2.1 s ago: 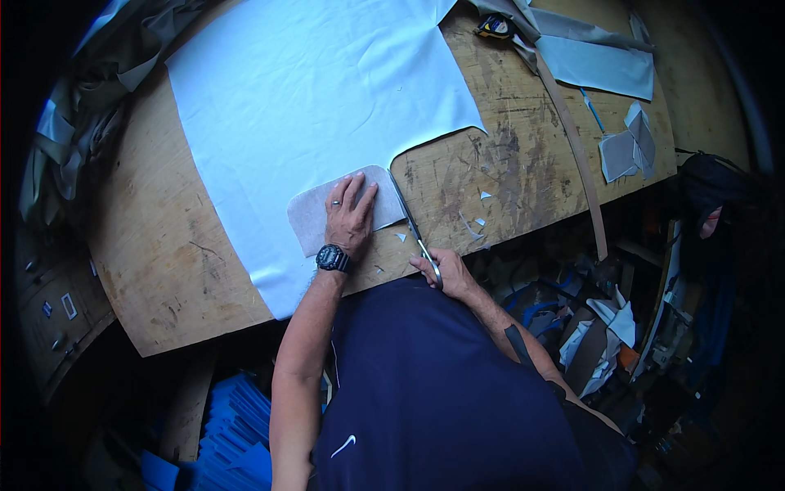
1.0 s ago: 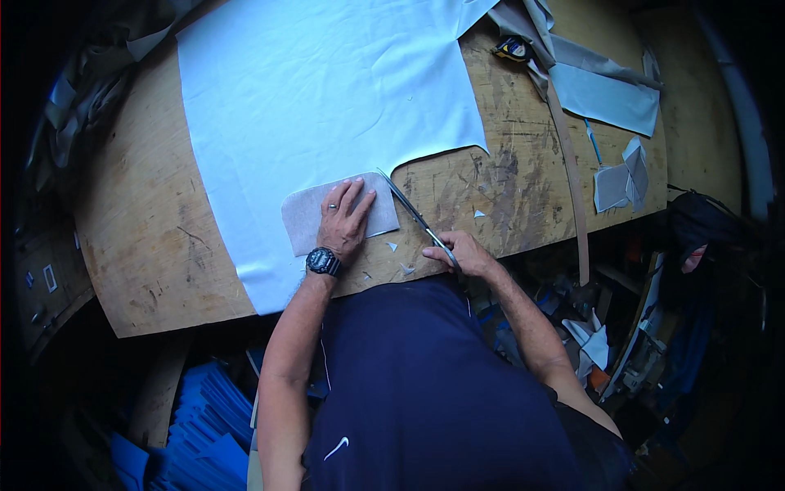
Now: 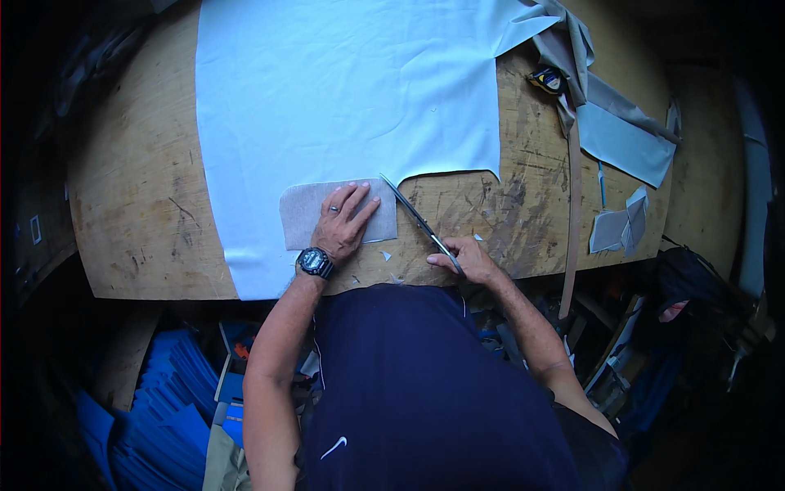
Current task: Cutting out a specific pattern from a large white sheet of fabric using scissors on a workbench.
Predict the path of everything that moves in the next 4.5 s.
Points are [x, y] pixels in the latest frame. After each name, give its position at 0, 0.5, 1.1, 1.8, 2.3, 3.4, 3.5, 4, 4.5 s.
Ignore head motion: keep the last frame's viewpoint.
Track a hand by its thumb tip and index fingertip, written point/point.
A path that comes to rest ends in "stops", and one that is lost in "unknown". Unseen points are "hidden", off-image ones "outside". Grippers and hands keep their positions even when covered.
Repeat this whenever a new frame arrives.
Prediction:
large metal scissors: [429, 231] [433, 225] [439, 210] [434, 188] [420, 182] [390, 181] [390, 180] [388, 176] [382, 175]
right hand: [428, 259]/[446, 265] [435, 254]/[451, 259] [449, 242]/[473, 232] [458, 220]/[480, 198] [448, 215]/[466, 190] [416, 207]/[432, 183] [417, 207]/[433, 183] [418, 205]/[435, 180] [408, 208]/[427, 178]

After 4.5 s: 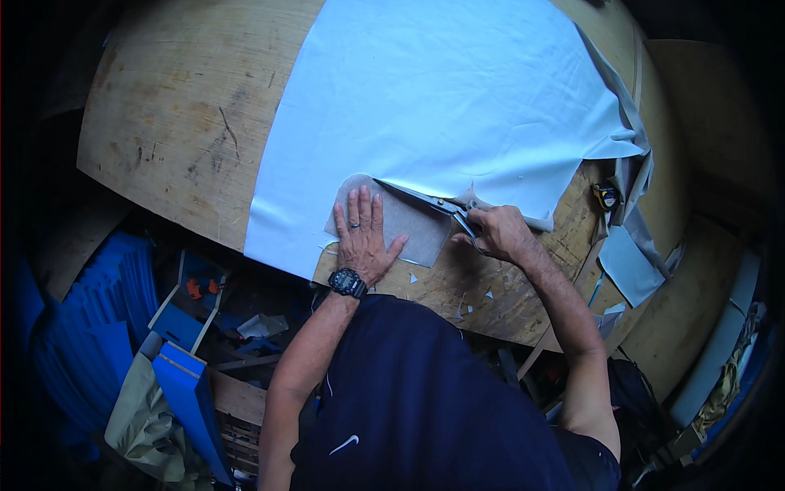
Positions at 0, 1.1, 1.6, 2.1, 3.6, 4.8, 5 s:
large metal scissors: [442, 204] [426, 189] [428, 166] [424, 150] [394, 141] [386, 151] [379, 154]
right hand: [453, 245]/[477, 226] [449, 227]/[476, 207] [466, 198]/[484, 172] [469, 159]/[479, 140] [445, 132]/[437, 108] [435, 137]/[419, 114] [429, 138]/[407, 116]

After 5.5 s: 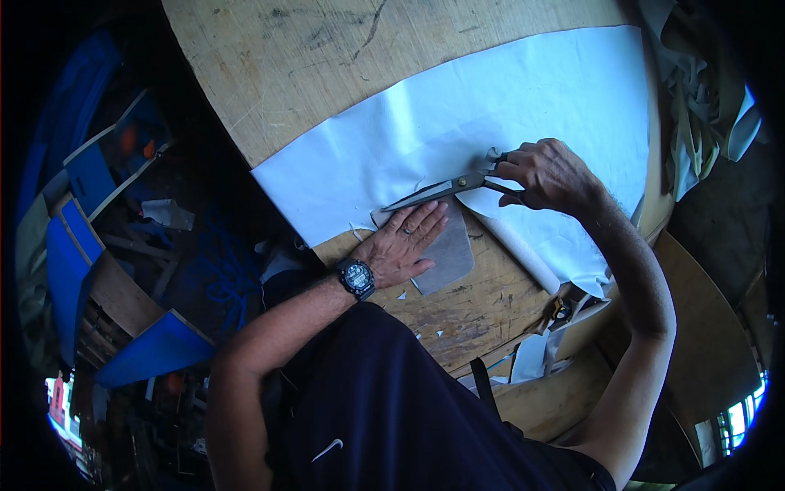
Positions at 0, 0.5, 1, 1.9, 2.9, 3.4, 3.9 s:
large metal scissors: [462, 183] [443, 190] [442, 203] [446, 313] [474, 367] stops
large white fabric sheet: [483, 133] [483, 133] [483, 133] [483, 133] [483, 133] [534, 81] [493, 18]
gray rounded pattern piece: [427, 245] [427, 245] [427, 245] [440, 302] [502, 419] [514, 424] [514, 424]
long wooden ruler: hidden hidden hidden [520, 373] [520, 373] [520, 373] [572, 348]
left hand: [432, 265]/[442, 217] [432, 264]/[442, 217] [430, 264]/[440, 217] [424, 244]/[435, 236] outside [603, 488]/[615, 470] [527, 255]/[528, 233]
right hand: [506, 202]/[504, 171] [493, 207]/[487, 174] [487, 239]/[500, 210] [409, 324]/[432, 326] [496, 367]/[497, 365] [564, 304]/[563, 301] [494, 332]/[514, 334]

